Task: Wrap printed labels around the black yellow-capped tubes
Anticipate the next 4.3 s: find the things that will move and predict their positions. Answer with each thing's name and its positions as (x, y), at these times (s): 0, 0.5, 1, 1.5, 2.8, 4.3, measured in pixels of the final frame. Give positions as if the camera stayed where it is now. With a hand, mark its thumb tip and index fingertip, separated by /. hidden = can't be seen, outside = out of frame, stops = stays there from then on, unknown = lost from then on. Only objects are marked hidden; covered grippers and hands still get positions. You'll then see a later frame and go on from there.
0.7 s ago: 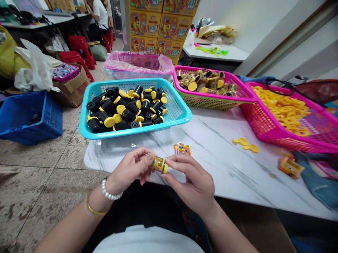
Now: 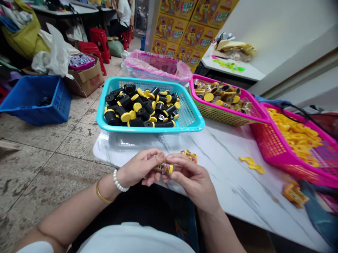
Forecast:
printed yellow label sleeve: hidden hidden hidden hidden (195, 159) (153, 168)
left hand: (168, 154)/(164, 163) (166, 155)/(161, 168) (165, 152)/(166, 166) (175, 162)/(168, 161) (190, 154)/(190, 157) (146, 166)/(144, 161)
right hand: (172, 174)/(168, 161) (168, 171)/(167, 168) (172, 169)/(168, 167) (208, 102)/(205, 94) (162, 125)/(164, 123) (158, 162)/(158, 178)

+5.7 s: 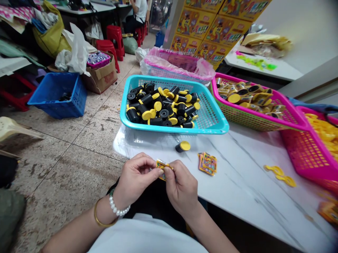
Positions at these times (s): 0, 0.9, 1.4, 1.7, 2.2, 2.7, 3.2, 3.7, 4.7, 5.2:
black tube with yellow cap: (183, 147) (182, 147) (187, 161) (186, 161) (182, 162) (183, 162) (183, 166) (179, 163) (181, 156) (180, 158)
printed yellow label sleeve: (163, 168) (159, 163) (169, 160) (169, 158) (166, 159) (168, 160) (171, 163) (174, 160) (178, 155) (178, 157)
left hand: (161, 169)/(158, 172) (161, 161)/(153, 165) (171, 156)/(160, 161) (170, 155)/(160, 160) (168, 155)/(161, 159) (167, 153)/(159, 160) (161, 156)/(155, 145) (187, 170)/(180, 159) (187, 158)/(179, 156) (184, 153)/(179, 157)
right hand: (167, 167)/(166, 177) (181, 149)/(180, 143) (191, 165)/(189, 154) (186, 165)/(189, 155) (183, 160)/(184, 159) (182, 159)/(184, 159) (179, 169)/(184, 163) (186, 171)/(184, 159) (182, 164)/(185, 159) (183, 166)/(186, 158)

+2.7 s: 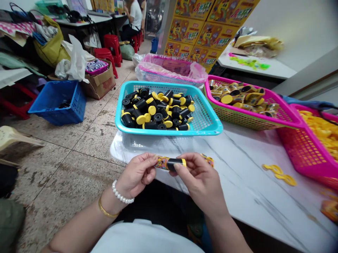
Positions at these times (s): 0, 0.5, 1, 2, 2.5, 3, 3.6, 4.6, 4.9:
printed yellow label sleeve: (162, 163) (166, 166) (168, 163) (173, 158) (173, 160) (175, 163) (174, 158) hidden hidden
left hand: (161, 156)/(155, 163) (155, 160)/(149, 148) (180, 173)/(174, 162) (181, 161)/(174, 158) (178, 156)/(174, 160) (179, 153)/(173, 161) (182, 148)/(174, 164) (177, 144)/(180, 151) (180, 147)/(181, 153)
right hand: (175, 162)/(178, 161) (173, 172)/(177, 166) (180, 174)/(177, 161) (177, 167)/(180, 162) (178, 169)/(181, 161) (181, 167)/(178, 155) (181, 165)/(181, 162) (252, 72)/(256, 59) (184, 110)/(185, 113)

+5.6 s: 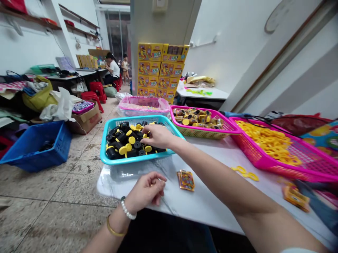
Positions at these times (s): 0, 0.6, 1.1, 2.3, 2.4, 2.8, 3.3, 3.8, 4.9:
black tube with yellow cap: (145, 136) (196, 150) (206, 175) stops
printed yellow label sleeve: (186, 180) (186, 180) (190, 179) (159, 184) (159, 183) (166, 189) (164, 190) (160, 189) (177, 175)
left hand: (168, 181)/(165, 183) (174, 183)/(174, 187) (185, 177)/(185, 181) (155, 183)/(155, 184) (155, 182)/(154, 186) (158, 192)/(163, 190) (155, 192)/(158, 195) (152, 188)/(154, 191) (173, 179)/(170, 178)
right hand: (142, 142)/(143, 137) (192, 153)/(187, 143) (202, 173)/(199, 164) (169, 188)/(168, 185) (168, 189)/(167, 186) (167, 189)/(167, 200) (167, 186)/(172, 206) (163, 189)/(170, 208) (174, 178)/(174, 182)

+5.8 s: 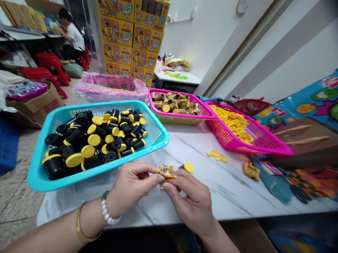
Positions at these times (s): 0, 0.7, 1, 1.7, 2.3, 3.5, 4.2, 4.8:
black tube with yellow cap: (186, 169) (192, 176) (178, 174) (182, 173) (173, 177) (160, 173) (151, 200) outside
printed yellow label sleeve: (166, 172) (161, 173) (160, 171) (160, 170) (158, 170) (156, 170) (149, 204) outside
left hand: (166, 176)/(165, 178) (160, 169)/(155, 172) (160, 165)/(154, 170) (158, 164)/(154, 169) (157, 163)/(154, 168) (167, 172)/(162, 174) (162, 212)/(154, 200) (131, 251)/outside
right hand: (171, 180)/(169, 186) (191, 176)/(187, 164) (175, 176)/(174, 166) (178, 172)/(181, 168) (168, 179)/(174, 170) (165, 183)/(166, 171) (166, 216)/(163, 194) outside

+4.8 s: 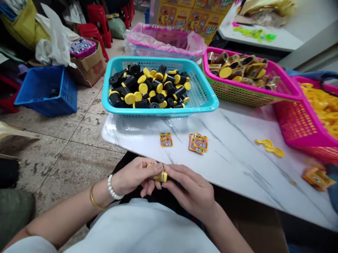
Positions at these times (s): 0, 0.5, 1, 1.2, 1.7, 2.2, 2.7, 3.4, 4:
black tube with yellow cap: (160, 175) (155, 172) (163, 161) (172, 157) (178, 146) hidden hidden hidden hidden
printed yellow label sleeve: (158, 174) (153, 171) (162, 160) (171, 155) (177, 145) hidden hidden hidden hidden
printed yellow label sleeve: (166, 140) (166, 140) (166, 140) (166, 140) (166, 140) (170, 141) (168, 140) (179, 144) (169, 143)
left hand: (167, 165)/(161, 176) (160, 153)/(149, 182) (165, 146)/(161, 164) (174, 140)/(170, 160) (178, 136)/(180, 154) (167, 140)/(170, 138) (166, 136)/(166, 135) (161, 140)/(163, 139) (170, 147)/(167, 147)
right hand: (168, 179)/(163, 169) (164, 179)/(156, 169) (172, 166)/(170, 163) (177, 162)/(176, 158) (191, 149)/(186, 147) (273, 67)/(262, 70) (193, 143)/(186, 140) (182, 139)/(179, 154) (171, 148)/(170, 159)

